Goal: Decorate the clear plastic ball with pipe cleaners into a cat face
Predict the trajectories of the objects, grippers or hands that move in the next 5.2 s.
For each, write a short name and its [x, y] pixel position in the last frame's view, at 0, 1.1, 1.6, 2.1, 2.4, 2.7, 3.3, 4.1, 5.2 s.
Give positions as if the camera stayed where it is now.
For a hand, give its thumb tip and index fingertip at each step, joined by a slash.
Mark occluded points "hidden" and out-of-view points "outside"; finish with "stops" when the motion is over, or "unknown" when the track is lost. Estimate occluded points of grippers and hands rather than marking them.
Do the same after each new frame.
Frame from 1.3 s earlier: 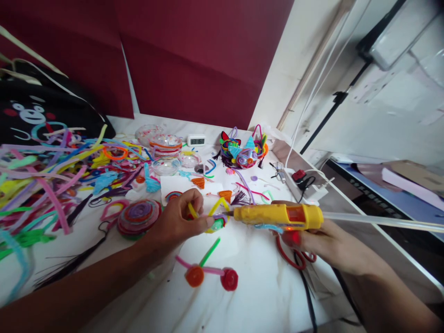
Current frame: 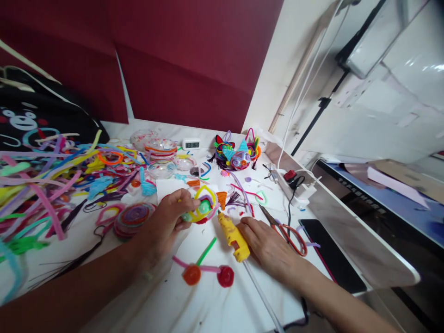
ball decorated with yellow and green pipe cleaners: [201, 207] [206, 215] [208, 218] [211, 222] [210, 224] [211, 223] [211, 223] [214, 226] [210, 224]
left hand: [204, 203]/[185, 207] [209, 213]/[191, 212] [210, 216]/[193, 213] [212, 217]/[198, 217] [211, 219]/[198, 217] [211, 219]/[198, 218] [211, 218]/[198, 217] [213, 221]/[200, 219] [211, 218]/[200, 215]
right hand: [245, 238]/[235, 233] [214, 215]/[222, 195] [216, 216]/[220, 198] [221, 219]/[223, 198] [223, 221]/[225, 199] [222, 222]/[224, 199] [223, 224]/[225, 199] [222, 219]/[222, 202] [223, 227]/[223, 200]

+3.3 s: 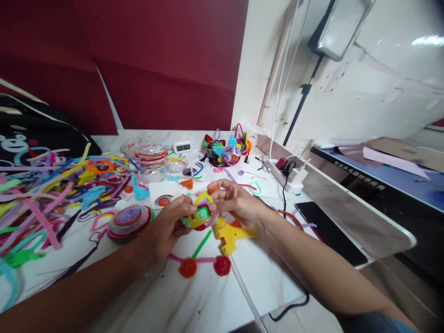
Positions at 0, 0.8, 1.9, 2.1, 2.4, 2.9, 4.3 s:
left hand: [199, 209]/[187, 211] [202, 212]/[190, 212] [200, 209]/[189, 209] [199, 209]/[190, 209] [198, 209]/[193, 207] [194, 203]/[188, 203] [196, 198]/[200, 205]
right hand: [208, 212]/[211, 189] [206, 206]/[209, 193] [208, 214]/[210, 191] [209, 216]/[210, 191] [207, 218]/[209, 190] [208, 210]/[209, 188] [218, 200]/[208, 185]

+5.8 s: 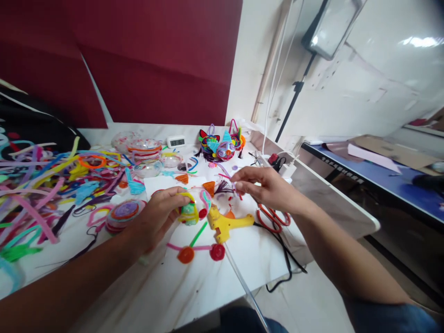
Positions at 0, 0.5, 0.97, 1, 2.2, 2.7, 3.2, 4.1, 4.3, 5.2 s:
red-handled scissors: [266, 214] [263, 207] [267, 209] [268, 210] [226, 225] [223, 223] [223, 224] [219, 224] [220, 221] [220, 220]
right hand: [236, 187]/[232, 189] [267, 213]/[265, 214] [280, 217]/[274, 211] [281, 217]/[275, 211] [233, 232]/[225, 213] [229, 230]/[221, 210] [227, 229]/[221, 210] [226, 223]/[222, 211] [226, 220]/[222, 211] [213, 227]/[218, 213]

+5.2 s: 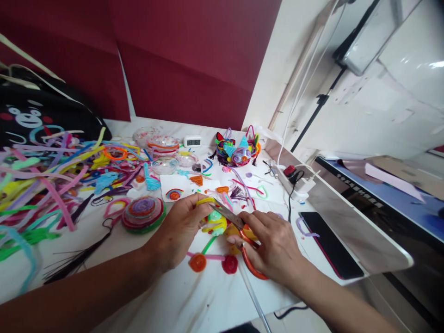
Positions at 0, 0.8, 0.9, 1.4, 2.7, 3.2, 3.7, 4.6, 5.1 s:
ball decorated with yellow and green pipe cleaners: [214, 218] [215, 219] [215, 219] [213, 214] [211, 209] [212, 208] [216, 210] [224, 213] [214, 200]
red-handled scissors: [243, 231] [243, 231] [244, 233] [273, 218] [288, 231] stops
left hand: [220, 206]/[217, 209] [221, 206]/[219, 208] [221, 206]/[219, 209] [219, 202]/[213, 206] [204, 197]/[211, 198] [203, 194]/[204, 197] unknown
right hand: [233, 237]/[237, 221] [234, 230]/[241, 228] [233, 233]/[242, 231] [256, 215]/[264, 219] unknown

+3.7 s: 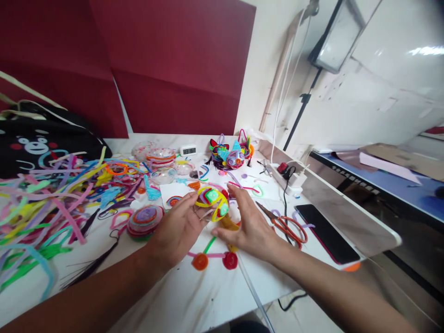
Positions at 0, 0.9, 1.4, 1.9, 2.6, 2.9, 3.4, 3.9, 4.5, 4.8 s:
ball decorated with yellow and green pipe cleaners: [212, 210] [218, 212] [209, 202] [210, 203] [206, 199] stops
red-handled scissors: [280, 222] [280, 222] [280, 222] [277, 220] [263, 233] [242, 238] [238, 236] [236, 236] stops
right hand: [215, 231]/[226, 186] [231, 230]/[209, 196] [267, 212]/[256, 199] [283, 225]/[280, 221] [260, 240]/[254, 218] [243, 246]/[239, 221] [240, 243]/[236, 218] [236, 243]/[233, 216] stops

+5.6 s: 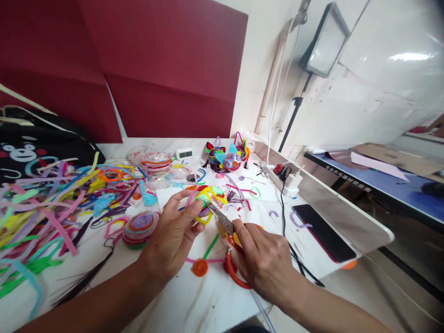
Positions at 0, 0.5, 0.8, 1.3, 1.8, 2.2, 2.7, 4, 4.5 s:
red-handled scissors: [232, 238] [231, 236] [231, 236] [231, 237] [231, 239] [231, 239] [232, 239] [234, 238] [274, 219]
right hand: [230, 242]/[232, 222] [237, 238]/[232, 223] [236, 238]/[232, 224] [230, 239]/[230, 219] [229, 241]/[230, 222] [229, 243]/[229, 221] [229, 242]/[229, 223] [225, 239]/[232, 242] [266, 221]/[270, 216]

